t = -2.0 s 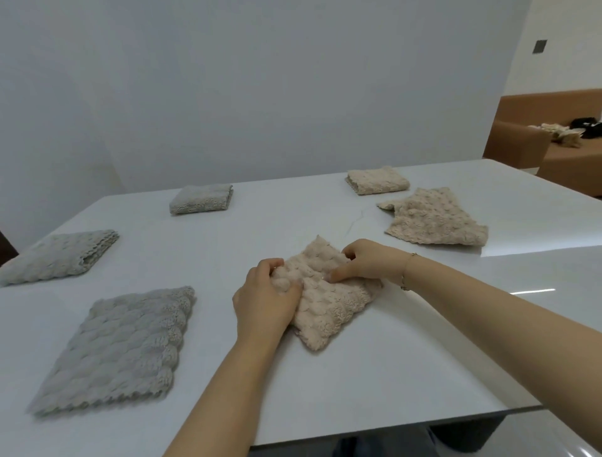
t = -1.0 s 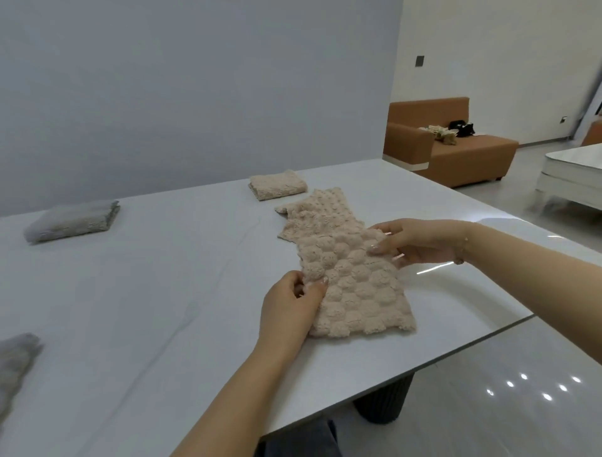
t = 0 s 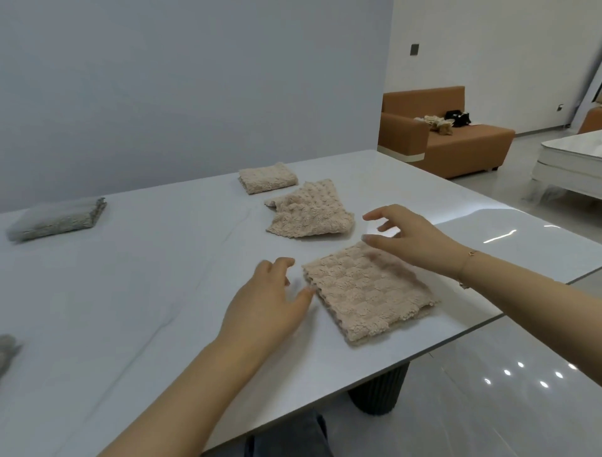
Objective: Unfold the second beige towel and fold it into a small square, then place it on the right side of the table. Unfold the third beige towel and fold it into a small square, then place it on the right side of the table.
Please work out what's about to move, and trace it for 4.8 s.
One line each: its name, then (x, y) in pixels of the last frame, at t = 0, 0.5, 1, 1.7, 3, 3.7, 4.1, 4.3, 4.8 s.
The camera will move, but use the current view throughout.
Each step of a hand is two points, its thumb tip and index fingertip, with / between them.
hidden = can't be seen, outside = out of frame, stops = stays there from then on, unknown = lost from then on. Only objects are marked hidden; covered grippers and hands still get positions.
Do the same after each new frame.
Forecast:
beige textured towel: (310, 210) (296, 206) (171, 237) (131, 241) (129, 260) (98, 276) (113, 253) (114, 241) (149, 297)
left hand: (312, 279)/(294, 247) (225, 248)/(219, 226) (131, 247)/(135, 232) (119, 261)/(115, 268) (77, 246)/(105, 260) (4, 219)/(28, 227) outside/(11, 219) outside/(1, 206) (60, 255)/(51, 247)
right hand: (363, 235)/(362, 214) (293, 230)/(296, 212) (192, 256)/(179, 242) (163, 270)/(144, 250) (154, 223)/(159, 228) (175, 278)/(182, 276) (190, 192)/(173, 193) (188, 170)/(158, 183) (205, 215)/(219, 205)

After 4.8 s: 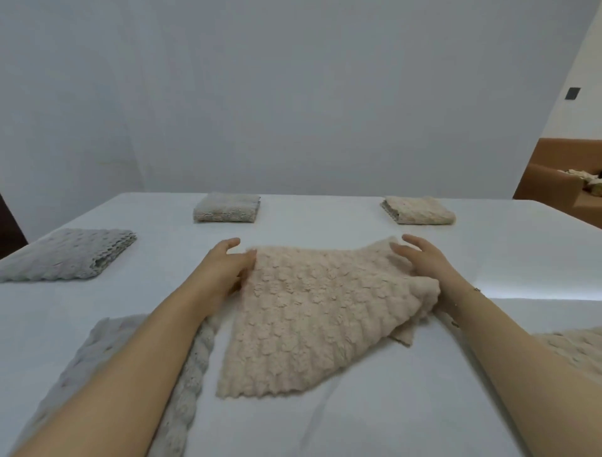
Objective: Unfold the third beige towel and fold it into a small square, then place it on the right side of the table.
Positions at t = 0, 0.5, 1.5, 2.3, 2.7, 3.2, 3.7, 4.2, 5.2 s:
beige textured towel: (315, 311) (323, 309) (331, 313) (357, 309) (348, 308) (346, 307) (346, 301) stops
left hand: (259, 249)/(245, 237) (316, 292)/(316, 272) (358, 312)/(349, 304) (316, 308)/(287, 312) (287, 272)/(279, 269) (272, 272)/(263, 277) (275, 260)/(259, 271) (273, 263)/(262, 265) (300, 288)/(298, 262)
right hand: (391, 242)/(397, 233) (413, 257)/(410, 252) (451, 346)/(451, 348) (453, 274)/(440, 281) (419, 266)/(428, 274) (410, 273)/(414, 284) (410, 267)/(420, 277) (411, 262)/(422, 263) (386, 300)/(388, 269)

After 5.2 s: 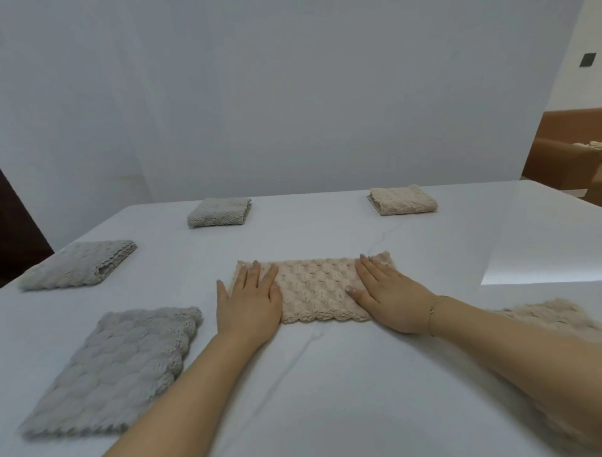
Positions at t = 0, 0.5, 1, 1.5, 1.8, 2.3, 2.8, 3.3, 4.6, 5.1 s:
beige textured towel: (315, 289) (315, 289) (308, 289) (312, 291) (341, 295) (341, 300) (313, 299) (311, 300) (314, 303) (315, 304)
left hand: (272, 282)/(272, 258) (269, 278)/(266, 264) (414, 307)/(404, 309) (384, 280)/(386, 291) (365, 273)/(366, 277) (299, 269)/(307, 268) (234, 257)/(240, 259) (256, 271)/(248, 291) (308, 301)/(294, 269) (324, 321)/(295, 270)
right hand: (350, 288)/(357, 259) (367, 288)/(378, 257) (412, 267)/(395, 258) (416, 292)/(386, 254) (404, 292)/(390, 276) (374, 276)/(361, 264) (312, 261)/(304, 266) (304, 265)/(295, 268) (332, 274)/(327, 272) (338, 286)/(347, 288)

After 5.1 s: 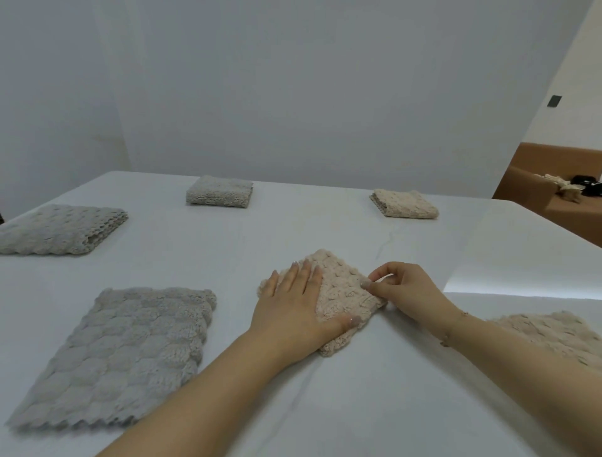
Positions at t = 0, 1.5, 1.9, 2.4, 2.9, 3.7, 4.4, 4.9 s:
beige textured towel: (331, 298) (341, 316) (351, 301) (451, 238) (552, 281) (574, 280) (579, 272) (579, 275)
left hand: (352, 315)/(318, 261) (319, 290)/(297, 292) (334, 270)/(320, 258) (462, 210)/(438, 202) (535, 262)/(517, 245) (535, 268)/(525, 257) stops
right hand: (361, 281)/(369, 284) (361, 295)/(393, 298) (387, 282)/(382, 281) (497, 226)/(488, 226) (598, 262)/(584, 261) outside/(600, 248) (592, 278)/(571, 259) (592, 248)/(584, 242)

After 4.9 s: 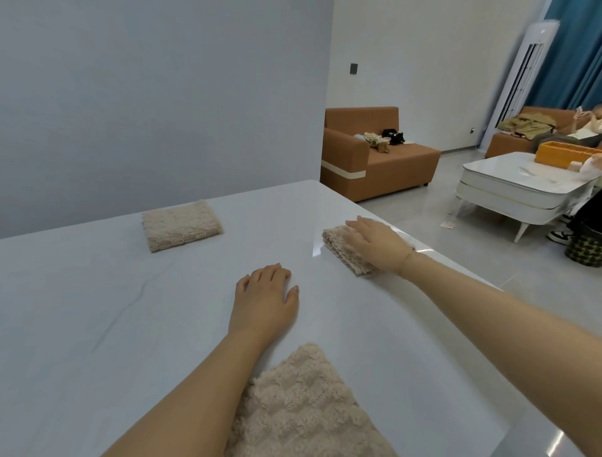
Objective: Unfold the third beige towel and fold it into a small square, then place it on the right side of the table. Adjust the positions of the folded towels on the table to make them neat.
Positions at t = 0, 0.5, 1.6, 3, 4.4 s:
left hand: (293, 281)/(290, 266) (293, 281)/(290, 265) outside unknown
right hand: (346, 234)/(345, 224) (333, 245)/(338, 226) outside unknown

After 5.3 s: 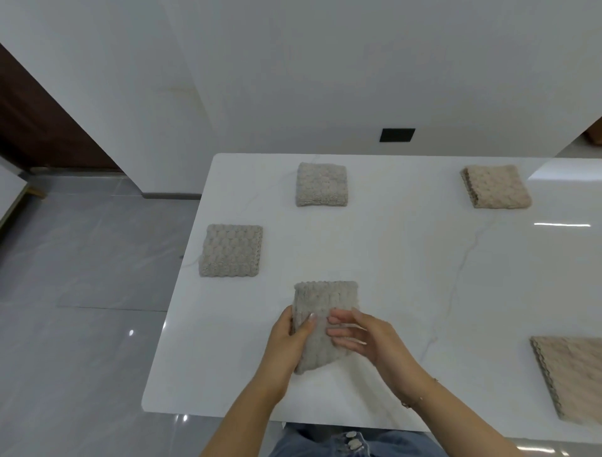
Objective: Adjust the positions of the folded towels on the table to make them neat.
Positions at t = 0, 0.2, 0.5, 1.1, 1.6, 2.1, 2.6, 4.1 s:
gray textured towel: (325, 322) (332, 327) (329, 343) (320, 360) stops
left hand: (317, 313)/(316, 302) (317, 313)/(322, 302) (312, 332)/(310, 323) (293, 339)/(290, 337) (288, 384)/(283, 385) (287, 383)/(286, 387) (314, 352)/(312, 328) (264, 351)/(252, 312)
right hand: (350, 310)/(332, 313) (363, 310)/(363, 303) (347, 330)/(344, 319) (342, 355)/(345, 339) (348, 382)/(356, 371) (347, 382)/(352, 368) (330, 365)/(335, 326) (311, 358)/(324, 325)

